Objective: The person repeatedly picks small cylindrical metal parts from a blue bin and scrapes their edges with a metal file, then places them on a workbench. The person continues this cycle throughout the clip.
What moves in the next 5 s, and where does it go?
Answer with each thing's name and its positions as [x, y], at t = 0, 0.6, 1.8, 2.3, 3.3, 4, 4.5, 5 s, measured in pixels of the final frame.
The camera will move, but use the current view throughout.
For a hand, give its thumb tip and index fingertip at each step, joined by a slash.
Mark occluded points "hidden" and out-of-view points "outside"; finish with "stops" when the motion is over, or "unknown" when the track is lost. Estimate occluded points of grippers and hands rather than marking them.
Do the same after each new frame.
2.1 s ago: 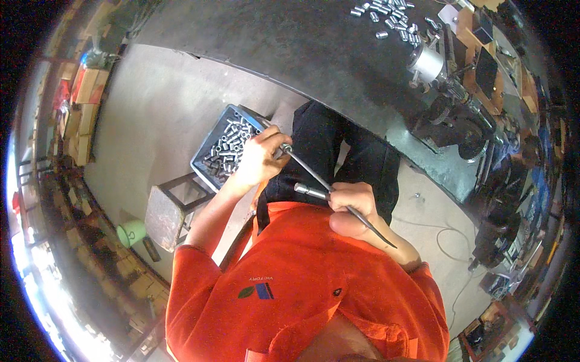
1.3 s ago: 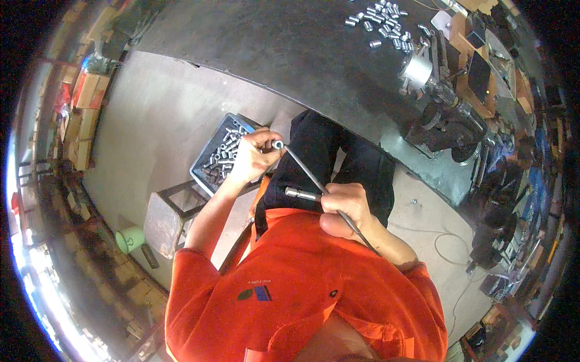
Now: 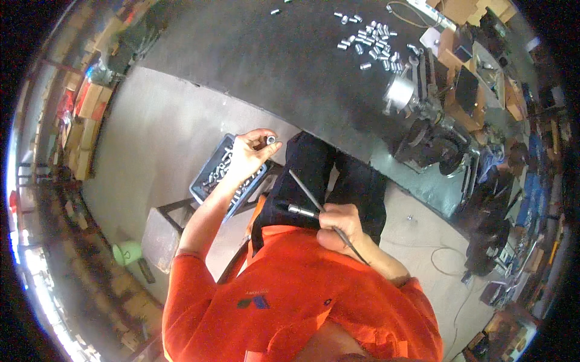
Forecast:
long metal file: [330, 218] [340, 216] [335, 212] [331, 215] [326, 208] [317, 212] [350, 210] [344, 213]
short steel plug gauge: [306, 212] [318, 208] [315, 206] [308, 206] [306, 198] [297, 212] [329, 200] [324, 203]
small cylindrical metal part: [269, 140] [322, 59] hidden hidden hidden hidden hidden hidden
small cylindrical metal part: hidden hidden hidden [270, 180] [291, 190] [278, 181] [300, 136] hidden
left hand: [279, 144]/[276, 139] [330, 65]/[327, 56] [223, 169]/[221, 168] [258, 175]/[270, 172] [294, 198]/[296, 188] [281, 184]/[284, 174] [306, 135]/[304, 127] [277, 107]/[275, 92]
right hand: [318, 233]/[333, 230] [332, 228]/[344, 228] [326, 227]/[338, 224] [320, 228]/[335, 225] [315, 222]/[327, 216] [312, 236]/[328, 230] [335, 225]/[352, 224] [334, 224]/[348, 225]

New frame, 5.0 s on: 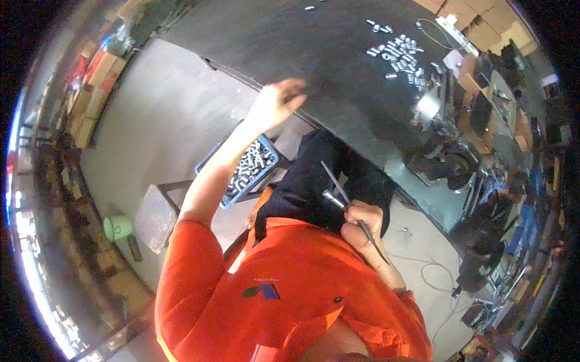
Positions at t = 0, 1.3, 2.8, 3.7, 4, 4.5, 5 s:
long metal file: [354, 213] [342, 211] [337, 205] [337, 196] [336, 200] [356, 200] [353, 203]
short steel plug gauge: [336, 201] [322, 198] [319, 192] [323, 188] [322, 186] [336, 189] [334, 190]
small cylindrical metal part: hidden [291, 184] [308, 185] [312, 178] [311, 178] [282, 145] [317, 100]
left hand: [301, 100]/[301, 85] [281, 176]/[293, 177] [308, 181]/[310, 181] [314, 178]/[317, 178] [314, 175]/[315, 180] [288, 149]/[291, 144] [328, 109]/[321, 97]
right hand: [343, 223]/[357, 225] [330, 221]/[342, 218] [325, 214]/[335, 212] [328, 206]/[337, 207] [324, 205]/[337, 207] [345, 206]/[352, 212] [341, 211]/[349, 216]

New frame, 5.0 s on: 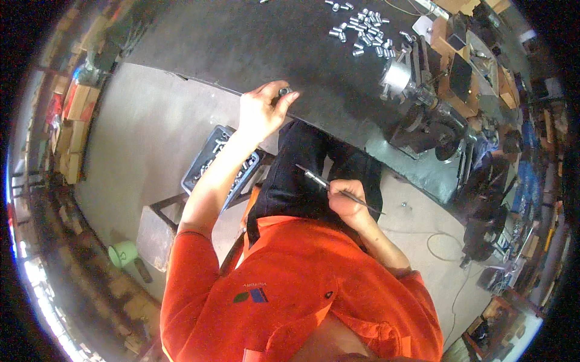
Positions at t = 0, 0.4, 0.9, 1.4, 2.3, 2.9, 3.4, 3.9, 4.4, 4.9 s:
long metal file: [340, 190] [344, 190] [327, 198] [311, 188] [335, 189] [352, 189] [339, 189] [339, 190] [335, 190] [330, 190]
short steel plug gauge: [318, 180] [322, 177] [307, 196] [290, 184] [315, 177] [327, 179] [320, 181] [321, 182] [316, 183] [311, 184]
small cylindrical metal part: [284, 92] [275, 96] [275, 153] [286, 163] [303, 168] [316, 174] hidden hidden hidden hidden
left hand: [296, 99]/[287, 88] [288, 98]/[279, 91] [278, 153]/[278, 143] [287, 165]/[289, 153] [308, 159]/[310, 159] [308, 165]/[321, 171] [205, 173]/[203, 167] [202, 183]/[203, 177] [197, 187]/[199, 182] [219, 180]/[219, 170]
right hand: [328, 200]/[337, 204] [334, 196]/[342, 202] [320, 220]/[340, 214] [304, 208]/[318, 203] [322, 199]/[335, 197] [336, 195]/[347, 199] [332, 200]/[340, 201] [334, 201]/[341, 202] [329, 201]/[336, 203] [323, 204]/[333, 204]

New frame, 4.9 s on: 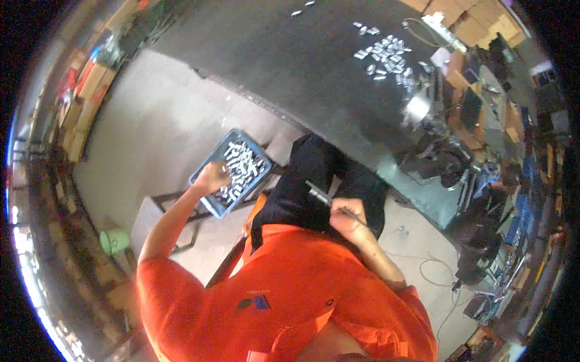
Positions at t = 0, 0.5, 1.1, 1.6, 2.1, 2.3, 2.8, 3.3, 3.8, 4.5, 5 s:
long metal file: [338, 205] [337, 209] [333, 214] [336, 214] [330, 221] [322, 213] [330, 225] [335, 217] [351, 218] [341, 217] [341, 218]
short steel plug gauge: [321, 198] [317, 198] [312, 201] [315, 199] [308, 216] [303, 209] [309, 222] [314, 212] [332, 207] [324, 209] [322, 207]
small cylindrical metal part: [226, 169] [292, 194] [298, 195] [297, 187] [286, 180] [294, 184] [287, 173] [299, 170] [327, 69] hidden hidden
left hand: [228, 182]/[229, 173] [285, 187]/[292, 190] [298, 188]/[297, 193] [299, 191]/[301, 185] [284, 186]/[291, 173] [294, 188]/[297, 176] [292, 178]/[290, 170] [302, 173]/[306, 162] [338, 78]/[335, 61] [213, 190]/[210, 183] [209, 188]/[209, 183]
right hand: [330, 218]/[340, 219] [326, 221]/[337, 219] [320, 226]/[333, 220] [323, 224]/[336, 220] [321, 240]/[336, 234] [314, 235]/[330, 229] [322, 246]/[339, 239] [324, 232]/[342, 230] [341, 228]/[354, 230] [332, 229]/[345, 227] [333, 228]/[343, 228]

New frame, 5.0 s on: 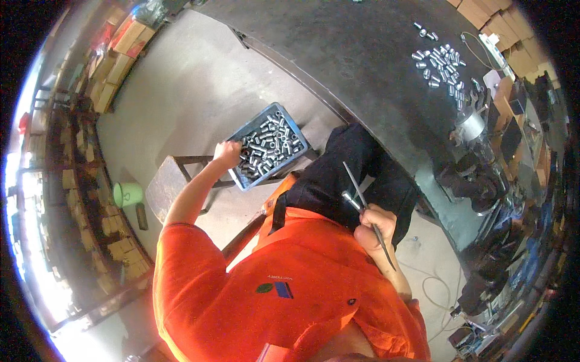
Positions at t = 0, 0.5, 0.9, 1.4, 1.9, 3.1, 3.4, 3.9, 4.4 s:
long metal file: [370, 216] [367, 218] [360, 211] [362, 209] [361, 208] [370, 215] [375, 217] stops
short steel plug gauge: [353, 202] [349, 203] [340, 195] [342, 190] [345, 192] [350, 202] [355, 202] stops
small cylindrical metal part: hidden hidden [312, 174] [322, 175] [334, 180] [330, 150] [398, 87] hidden hidden
left hand: [236, 157]/[237, 153] [244, 145]/[240, 144] [308, 160]/[312, 166] [323, 162]/[323, 176] [336, 187]/[339, 180] [336, 154]/[340, 145] [395, 92]/[395, 80] [253, 116]/[256, 111] [248, 156]/[244, 154]
right hand: [360, 226]/[370, 227] [356, 227]/[368, 228] [346, 221]/[360, 221] [345, 219]/[359, 216] [346, 217]/[358, 215] [355, 226]/[371, 228] [361, 227]/[373, 231] [366, 228]/[373, 229] [365, 227]/[376, 226]

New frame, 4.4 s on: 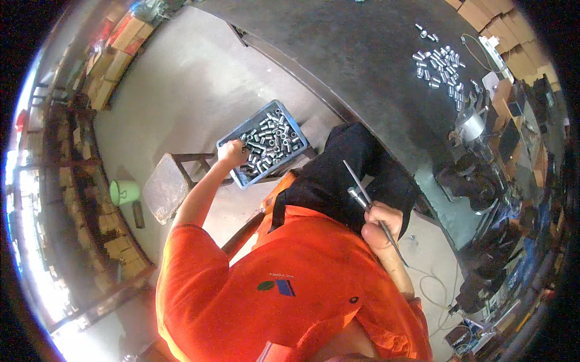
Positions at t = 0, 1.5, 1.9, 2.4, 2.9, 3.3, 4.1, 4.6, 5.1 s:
long metal file: [375, 214] [356, 204] [363, 204] [363, 213] [358, 203] [371, 216] [376, 212] [371, 216] [367, 208]
short steel plug gauge: [360, 199] [339, 189] [345, 190] [343, 207] [340, 197] [353, 200] [360, 199] [353, 202] [347, 192]
small cylindrical metal part: hidden [326, 181] [334, 179] [316, 160] [323, 161] [384, 85] hidden hidden hidden
left hand: [247, 153]/[243, 151] [324, 188]/[334, 178] [336, 188]/[341, 180] [317, 164]/[324, 153] [327, 166]/[331, 156] [386, 91]/[385, 80] [248, 156]/[245, 151] [250, 155]/[249, 148] [312, 177]/[317, 166]
right hand: [366, 225]/[376, 224] [342, 215]/[356, 212] [348, 213]/[361, 211] [352, 236]/[370, 232] [348, 222]/[362, 221] [359, 225]/[371, 229] [365, 225]/[376, 225] [360, 225]/[372, 227] [353, 217]/[366, 216]

